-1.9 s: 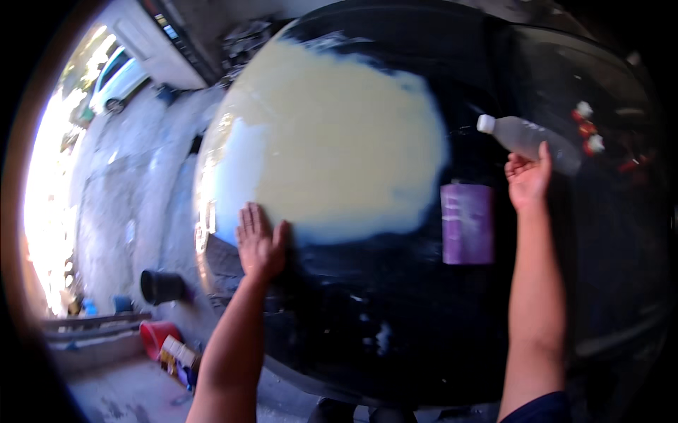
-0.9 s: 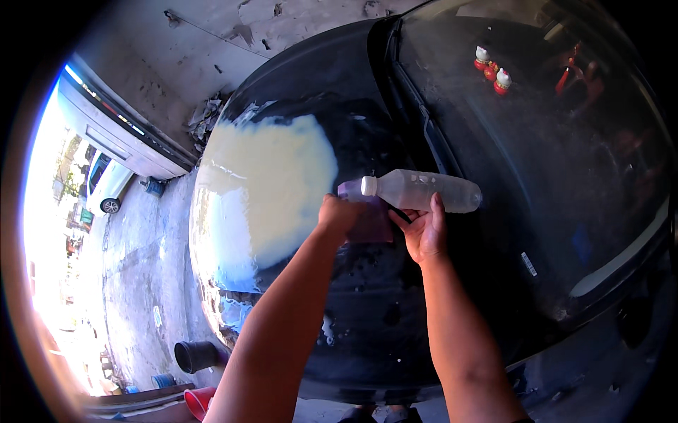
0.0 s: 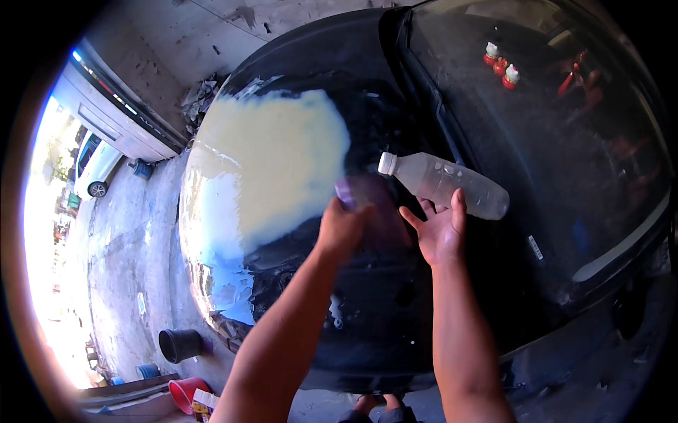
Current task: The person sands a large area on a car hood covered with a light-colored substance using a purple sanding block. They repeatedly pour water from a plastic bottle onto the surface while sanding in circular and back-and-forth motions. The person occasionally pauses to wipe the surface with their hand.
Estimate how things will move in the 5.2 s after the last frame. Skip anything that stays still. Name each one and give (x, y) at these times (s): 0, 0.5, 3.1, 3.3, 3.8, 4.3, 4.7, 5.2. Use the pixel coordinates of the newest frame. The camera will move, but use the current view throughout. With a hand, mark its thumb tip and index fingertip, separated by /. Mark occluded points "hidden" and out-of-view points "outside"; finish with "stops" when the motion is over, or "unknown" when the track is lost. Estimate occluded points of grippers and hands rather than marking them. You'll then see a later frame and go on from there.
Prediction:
clear plastic water bottle: (446, 185) (481, 202) (512, 239) (507, 253) (507, 254) (490, 231) (480, 229) (476, 232)
purple sanding block: (373, 211) (446, 251) (458, 277) (449, 289) (441, 288) (430, 266) (425, 266) (421, 268)
left hand: (375, 207)/(365, 200) (444, 227)/(446, 215) (367, 261)/(340, 229) (307, 274)/(276, 248) (405, 269)/(383, 234) (344, 262)/(306, 230) (341, 262)/(302, 231) (339, 257)/(303, 233)
right hand: (463, 191)/(437, 177) (474, 221)/(481, 188) (494, 260)/(523, 216) (482, 276)/(518, 233) (491, 273)/(520, 233) (477, 248)/(507, 208) (472, 247)/(485, 210) (468, 250)/(479, 213)

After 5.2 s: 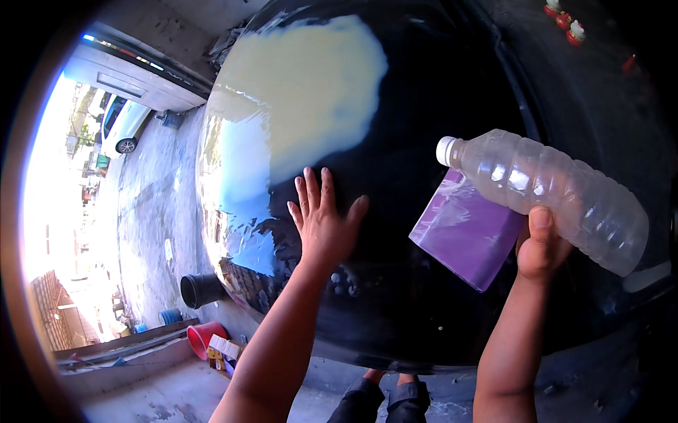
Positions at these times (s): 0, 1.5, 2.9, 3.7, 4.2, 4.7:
left hand: (362, 200)/(321, 170) (357, 202)/(355, 196) (360, 209)/(311, 168) unknown
right hand: (536, 214)/(553, 164) (528, 219)/(563, 171) (526, 227)/(555, 174) (524, 226)/(552, 174) (519, 222)/(554, 173) (524, 214)/(554, 169)

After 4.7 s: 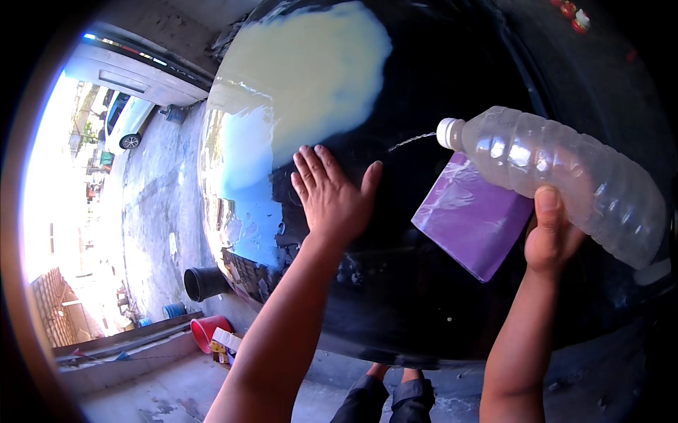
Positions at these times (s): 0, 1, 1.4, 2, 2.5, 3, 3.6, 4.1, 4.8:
left hand: (376, 167)/(315, 146) (340, 178)/(306, 144) (340, 178)/(303, 145) unknown
right hand: (540, 194)/(569, 148) (546, 197)/(564, 146) (543, 198)/(559, 147) (541, 200)/(559, 146) (542, 201)/(562, 147) (540, 199)/(563, 148) (533, 201)/(558, 147) (527, 204)/(560, 147) (527, 204)/(558, 147)

